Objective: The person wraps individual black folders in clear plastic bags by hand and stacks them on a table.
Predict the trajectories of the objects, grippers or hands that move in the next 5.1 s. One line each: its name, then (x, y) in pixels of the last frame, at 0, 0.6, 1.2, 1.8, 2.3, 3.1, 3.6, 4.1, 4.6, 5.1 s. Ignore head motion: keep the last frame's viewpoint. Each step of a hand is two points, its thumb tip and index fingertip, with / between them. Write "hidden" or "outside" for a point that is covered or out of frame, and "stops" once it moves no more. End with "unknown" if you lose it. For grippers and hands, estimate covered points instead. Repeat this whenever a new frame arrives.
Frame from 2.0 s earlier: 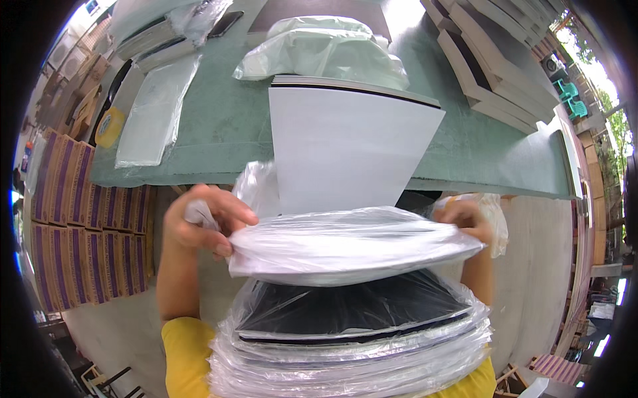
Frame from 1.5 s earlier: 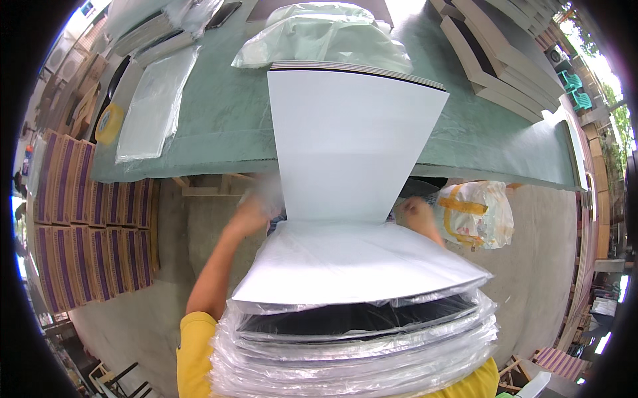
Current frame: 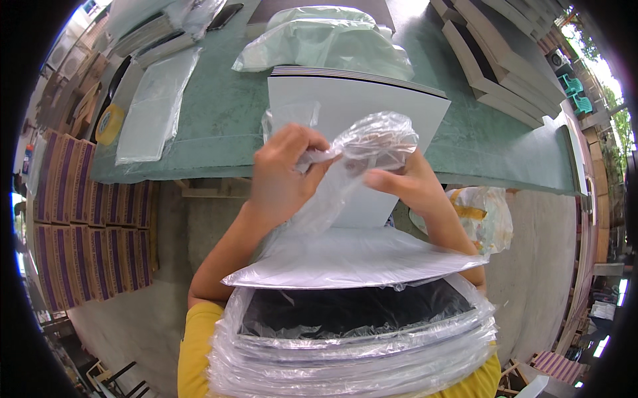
clear plastic bag: (339, 164) (343, 154) (328, 211) (304, 149) (294, 155) (303, 165) (313, 159) (367, 190) (302, 202) (367, 168)
left hand: (327, 152)/(312, 142) (352, 188)/(351, 194) (295, 197)/(317, 192) (241, 163)/(250, 155) (230, 167)/(234, 160) (213, 146)/(212, 138) (215, 151)/(212, 155) (344, 191)/(344, 192) (281, 212)/(310, 200) (295, 241)/(278, 230)
right hand: (365, 172)/(360, 146) (358, 204)/(361, 114) (356, 223)/(350, 204) (331, 150)/(322, 140) (337, 155)/(333, 148) (343, 155)/(346, 164) (429, 132)/(413, 154) (390, 176)/(375, 151) (351, 251)/(372, 234) (445, 117)/(445, 101)

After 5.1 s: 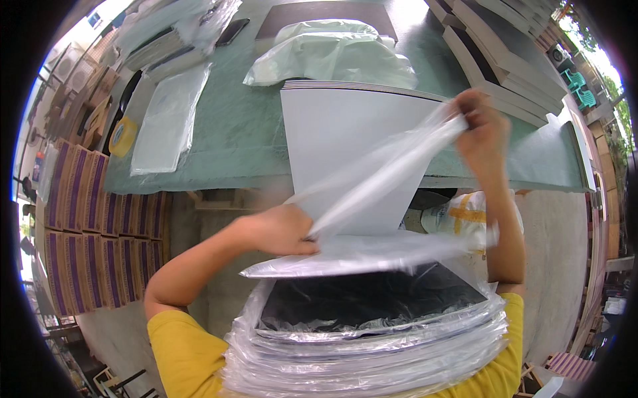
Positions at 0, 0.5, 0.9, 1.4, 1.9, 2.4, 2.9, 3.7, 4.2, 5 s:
black and white board: (357, 157) (364, 163) (396, 234) (360, 275) (365, 277) (364, 291) stops
clear plastic bag: (379, 174) (370, 125) (401, 229) (369, 269) (365, 277) (365, 292) stops
clear plastic bag: hidden hidden hidden hidden hidden hidden (376, 35) (312, 218) (343, 183) (357, 183)
bunch of clear plastic bags: hidden hidden hidden hidden hidden (345, 61) (376, 36) (307, 218) (341, 183) (320, 196)
left hand: (310, 246)/(294, 236) (273, 119)/(291, 92) (304, 227)/(313, 221) (323, 235)/(335, 225) (257, 190)/(253, 187) (368, 80)/(370, 73) (370, 14)/(369, 13) (319, 234)/(318, 227) (300, 147)/(304, 144) (273, 193)/(285, 182)
right hand: (451, 122)/(450, 106) (477, 152)/(470, 121) (427, 248)/(422, 237) (456, 208)/(427, 201) (392, 248)/(376, 241) (444, 295)/(356, 258) (456, 272)/(358, 242) (355, 240)/(353, 195) (389, 190)/(382, 191) (434, 157)/(424, 157)

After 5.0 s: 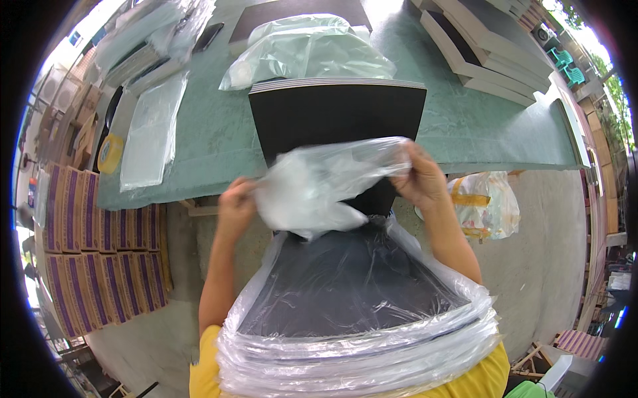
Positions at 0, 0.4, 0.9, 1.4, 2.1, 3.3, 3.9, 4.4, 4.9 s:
clear plastic bag: (334, 179) (317, 189) (323, 182) (342, 205) (330, 196) (365, 189) (311, 213) (383, 195) (291, 148)
bunch of clear plastic bags: (299, 197) (203, 221) (237, 200) (258, 201) (266, 208) (238, 175) (245, 215) (247, 189) (215, 166)
left hand: (254, 199)/(264, 186) (149, 204)/(147, 190) (339, 186)/(337, 186) (344, 210)/(335, 210) (335, 194)/(341, 186) (349, 196)/(348, 191) (245, 206)/(269, 202) (306, 273)/(305, 267) (195, 145)/(192, 126)
right hand: (410, 144)/(399, 146) (382, 177)/(376, 179) (355, 171)/(360, 175) (373, 198)/(371, 210) (352, 193)/(350, 194) (372, 205)/(365, 143) (376, 263)/(374, 247) (411, 171)/(417, 170) (406, 166)/(383, 144)

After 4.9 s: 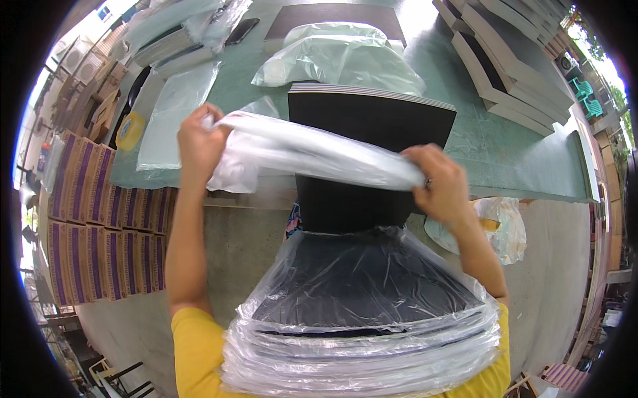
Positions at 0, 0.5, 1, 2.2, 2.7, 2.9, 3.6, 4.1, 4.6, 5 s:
black and white board: (364, 154) (371, 187) (368, 242) (373, 280) stops
clear plastic bag: (319, 151) (376, 167) (368, 242) (373, 280) stops
clear plastic bag: hidden hidden hidden (382, 171) (362, 197) (369, 205) (356, 210) (362, 176) (396, 195) (402, 210)
bunch of clear plastic bags: (239, 159) (229, 136) (259, 207) (367, 173) (350, 199) (341, 212) (275, 203) (265, 197) (258, 183) (287, 235)
left hand: (224, 136)/(223, 117) (262, 148)/(277, 128) (288, 237)/(289, 235) (348, 146)/(346, 122) (317, 168)/(317, 143) (371, 220)/(374, 183) (278, 170)/(282, 159) (262, 156)/(260, 163) (377, 187)/(373, 187) (331, 213)/(333, 197)
right hand: (427, 181)/(408, 158) (486, 193)/(483, 168) (405, 234)/(401, 235) (373, 191)/(369, 160) (394, 206)/(389, 202) (369, 209)/(373, 212) (407, 187)/(399, 190) (432, 174)/(420, 183) (412, 171)/(406, 165) (455, 181)/(426, 211)

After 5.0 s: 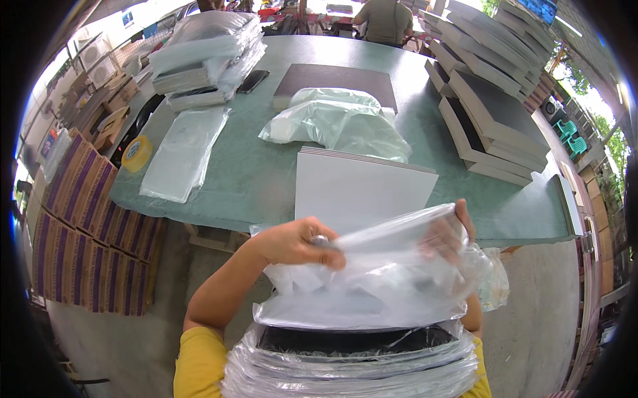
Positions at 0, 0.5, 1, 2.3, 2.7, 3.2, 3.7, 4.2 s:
black and white board: (361, 199) (361, 199) (358, 217) (360, 335) (362, 324) stops
clear plastic bag: (394, 254) (350, 268) (350, 197) (360, 335) (362, 324) stops
clear plastic bag: hidden hidden hidden hidden (343, 242) (361, 227) (376, 246) (385, 245)
bunch of clear plastic bags: (289, 274) (260, 233) (260, 246) (277, 253) (324, 244) (336, 247) (364, 273) (252, 239)
left hand: (331, 258)/(333, 246) (289, 276)/(285, 267) (266, 177)/(272, 156) (345, 330)/(359, 318) (377, 225)/(397, 200) (345, 219)/(345, 208) (382, 249)/(386, 213) (195, 216)/(199, 215)
right hand: (438, 235)/(413, 260) (398, 292)/(399, 277) (436, 217)/(428, 181) (372, 329)/(350, 315) (360, 237)/(353, 234) (379, 247)/(380, 245) (387, 224)/(387, 235) (454, 237)/(447, 237)

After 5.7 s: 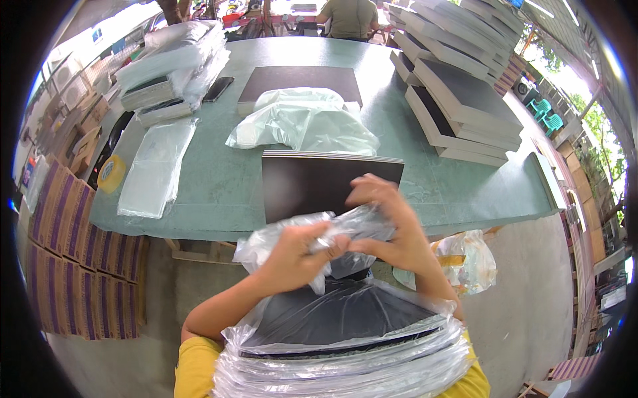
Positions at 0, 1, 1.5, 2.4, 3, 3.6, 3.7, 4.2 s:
black and white board: (329, 194) (329, 194) (329, 194) (346, 258) (340, 321) (336, 302) stops
clear plastic bag: (349, 234) (389, 241) (282, 210) (345, 253) (340, 321) (336, 302) stops
bunch of clear plastic bags: (264, 247) (284, 252) (228, 251) (240, 271) (250, 262) (342, 202) (322, 217) (339, 231)
left hand: (344, 247)/(335, 246) (313, 313)/(312, 305) (206, 187)/(206, 174) (275, 281)/(276, 282) (318, 317)/(323, 310) (327, 218)/(325, 205) (299, 200)/(296, 193) (320, 235)/(323, 216)
right hand: (364, 208)/(369, 214) (401, 221)/(402, 216) (376, 231)/(355, 211) (368, 296)/(365, 290) (357, 316)/(338, 305) (334, 237)/(335, 208) (338, 259)/(337, 227) (363, 225)/(361, 227)

